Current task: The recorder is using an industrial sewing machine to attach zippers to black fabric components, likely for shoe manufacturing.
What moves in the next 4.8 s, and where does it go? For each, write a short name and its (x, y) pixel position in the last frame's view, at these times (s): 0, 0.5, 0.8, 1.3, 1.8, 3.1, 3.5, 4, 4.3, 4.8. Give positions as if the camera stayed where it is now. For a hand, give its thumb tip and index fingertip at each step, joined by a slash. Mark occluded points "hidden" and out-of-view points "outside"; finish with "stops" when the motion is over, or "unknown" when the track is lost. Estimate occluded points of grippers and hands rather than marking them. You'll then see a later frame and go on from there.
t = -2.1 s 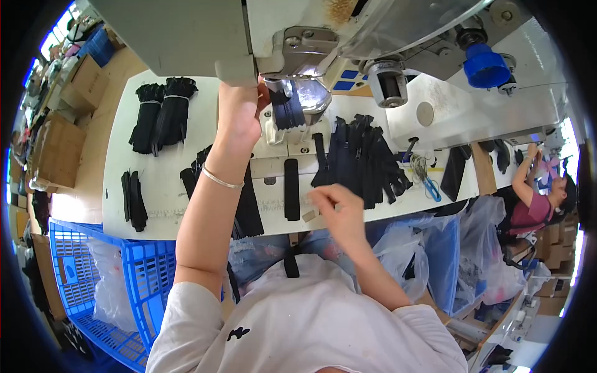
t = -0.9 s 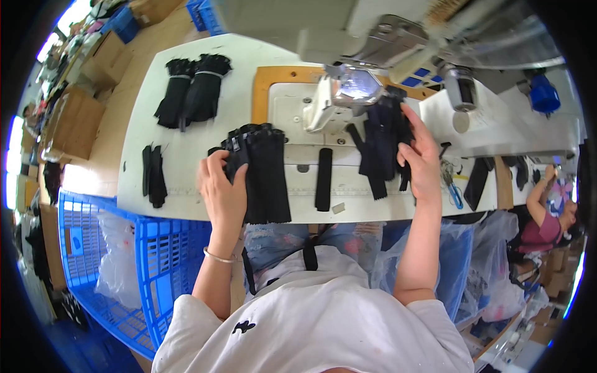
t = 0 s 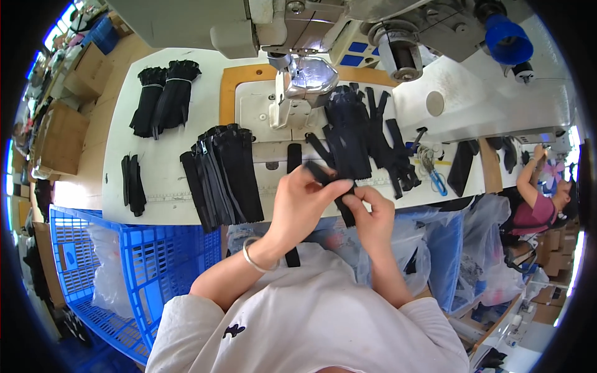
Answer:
black zipper: (338, 193) (343, 197) (340, 199) (323, 204) (322, 207) (296, 136) (295, 131) (290, 140) stops
black fabric strip: (294, 163) (294, 163) (295, 176) (315, 187) (315, 198) hidden hidden hidden hidden hidden
left hand: (341, 188)/(332, 185) (299, 156)/(290, 140) (294, 157)/(290, 146) (313, 173)/(316, 166) (313, 186)/(311, 167) (278, 77)/(278, 78) (279, 77)/(278, 80) (280, 111)/(277, 122) (281, 113)/(278, 121) (281, 99)/(283, 109)
right hand: (351, 199)/(352, 191) (345, 198)/(348, 198) (344, 196)/(347, 191) (324, 193)/(325, 187) (320, 188)/(322, 185) (296, 102)/(298, 104) (295, 102)/(302, 107) (293, 159)/(293, 152) (293, 160)/(294, 160) (295, 146)/(296, 154)

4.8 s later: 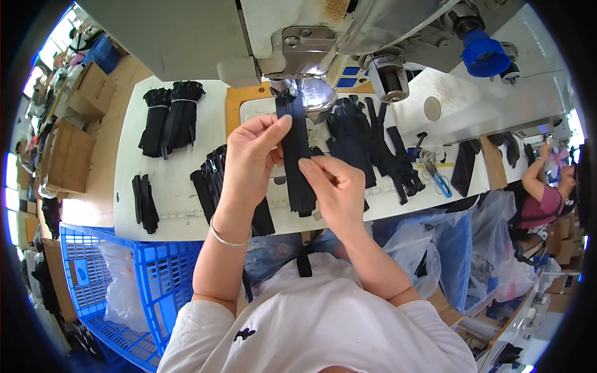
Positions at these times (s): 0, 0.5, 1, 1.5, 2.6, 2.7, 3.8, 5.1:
black zipper: (296, 154) (290, 108) (265, 103) (250, 185) stops
black zipper: (379, 140) (379, 140) (379, 140) (393, 122) (341, 216) (343, 215) (346, 206) (342, 211)
left hand: (286, 119)/(287, 128) (266, 78)/(262, 82) (236, 77)/(236, 82) (221, 181)/(215, 177) (324, 192)/(318, 183) (317, 181)/(309, 170) (334, 216)/(333, 192) (294, 165)/(288, 162)
right hand: (302, 163)/(303, 170) (299, 125)/(298, 135) (381, 135)/(386, 122) (398, 111)/(407, 98) (338, 208)/(345, 215) (340, 204)/(346, 212) (350, 207)/(352, 196) (343, 209)/(346, 211)

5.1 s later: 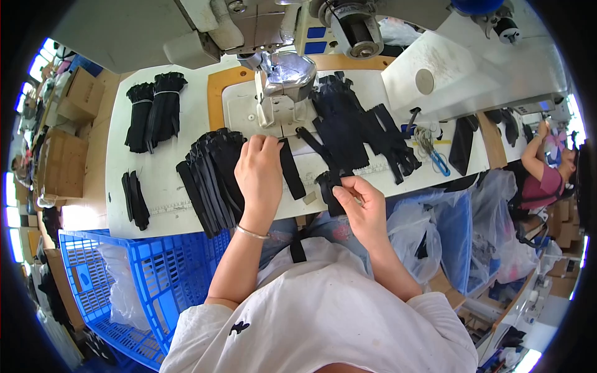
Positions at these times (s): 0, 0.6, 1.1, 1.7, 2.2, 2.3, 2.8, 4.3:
black zipper: (333, 192) (318, 189) (319, 198) (296, 174) (278, 134) (278, 131) (275, 136) (266, 103)
black fabric strip: (290, 169) (309, 167) (311, 189) hidden hidden hidden hidden hidden
left hand: (281, 146)/(274, 145) (296, 161)/(293, 158) (304, 185)/(298, 168) (277, 144)/(275, 135) (256, 84)/(260, 81) (257, 79)/(261, 76) (259, 81)/(259, 76) (254, 64)/(255, 73)
right hand: (334, 191)/(337, 192) (321, 188)/(324, 181) (315, 188)/(318, 186) (298, 165)/(299, 166) (279, 105)/(281, 110) (279, 100)/(281, 106) (277, 102)/(281, 110) (283, 99)/(281, 107)

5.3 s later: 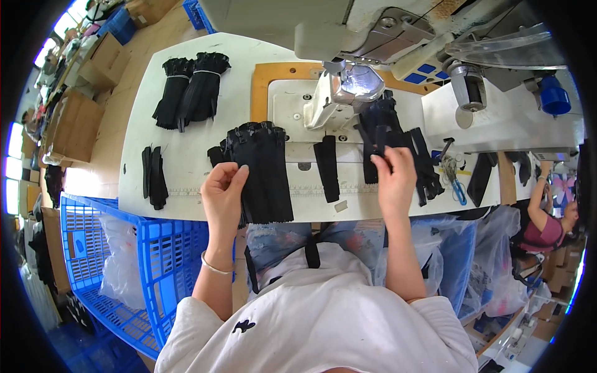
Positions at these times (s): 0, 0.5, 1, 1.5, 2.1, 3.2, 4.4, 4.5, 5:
black zipper: (375, 152) (348, 221) (364, 210) (366, 204) (364, 210) (336, 148) (327, 142) (331, 141) (332, 138)
black fabric strip: (329, 169) (329, 169) (329, 169) (343, 175) (368, 203) hidden hidden hidden hidden
left hand: (244, 168)/(240, 167) (350, 222)/(346, 225) (352, 194)/(351, 183) (334, 153)/(334, 147) (353, 183)/(351, 167) (323, 83)/(323, 81) (325, 120)/(323, 123) (326, 120)/(324, 123) (323, 108)/(326, 116)
right hand: (374, 159)/(384, 148) (344, 227)/(355, 226) (362, 208)/(360, 207) (369, 198)/(371, 192) (362, 194)/(361, 187) (337, 113)/(335, 117) (330, 165)/(332, 167) (333, 165)/(335, 167) (335, 159)/(338, 162)

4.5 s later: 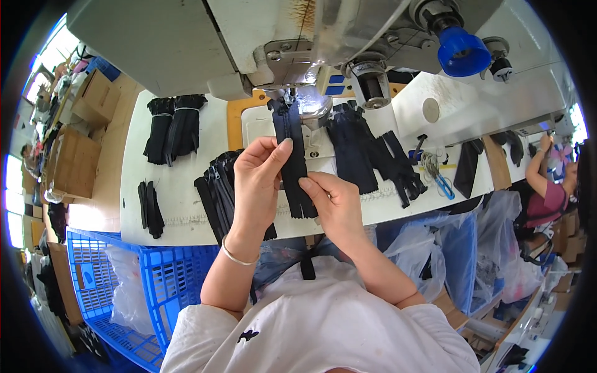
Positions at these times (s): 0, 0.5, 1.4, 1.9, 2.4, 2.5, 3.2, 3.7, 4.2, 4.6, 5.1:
black zipper: (294, 160) (294, 158) (291, 107) (248, 193) stops
black zipper: hidden hidden hidden (370, 145) (387, 152) (372, 183) (345, 224) (343, 207) (335, 228) (336, 224) (333, 217)
black fabric strip: (303, 191) (303, 191) (303, 191) (303, 191) (303, 191) (303, 191) (303, 191) (310, 196) (327, 188) (329, 208) (328, 211)
left hand: (285, 142)/(284, 145) (281, 131)/(285, 138) (257, 81)/(256, 78) (238, 195)/(231, 194) (370, 186)/(365, 170) (369, 187)/(361, 178) (317, 192)/(310, 179) (308, 178)/(296, 179) (321, 186)/(313, 185) (320, 197)/(321, 186) (325, 203)/(323, 189)
right hand: (299, 182)/(304, 183) (299, 176)/(304, 179) (359, 160)/(364, 153) (371, 148)/(373, 134) (391, 147)/(389, 149) (377, 177)/(377, 185) (344, 214)/(344, 216) (347, 208)/(347, 204) (338, 222)/(339, 214) (337, 205)/(339, 198) (334, 204)/(338, 203)

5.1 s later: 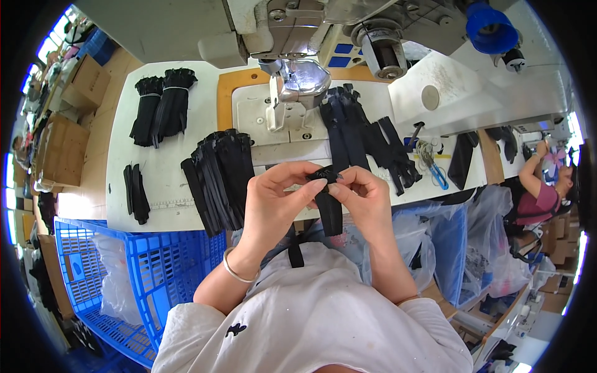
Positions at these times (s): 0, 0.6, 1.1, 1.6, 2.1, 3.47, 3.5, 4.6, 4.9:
black zipper: (328, 201) (315, 191) (309, 183) (300, 151) (294, 142) (292, 143) (290, 142) (283, 85) (238, 149)
left hand: (321, 185)/(319, 170) (303, 167)/(301, 153) (296, 155)/(293, 141) (279, 92)/(281, 91) (272, 81)/(274, 79) (283, 122)/(282, 128) (282, 122)/(282, 129) (257, 52)/(257, 57) (230, 137)/(228, 142)
right hand: (329, 187)/(334, 187) (315, 179)/(313, 180) (306, 169)/(307, 171) (299, 118)/(295, 125) (292, 107)/(291, 110) (299, 161)/(300, 164) (299, 161)/(300, 165) (298, 153)/(294, 157) (287, 156)/(277, 158)

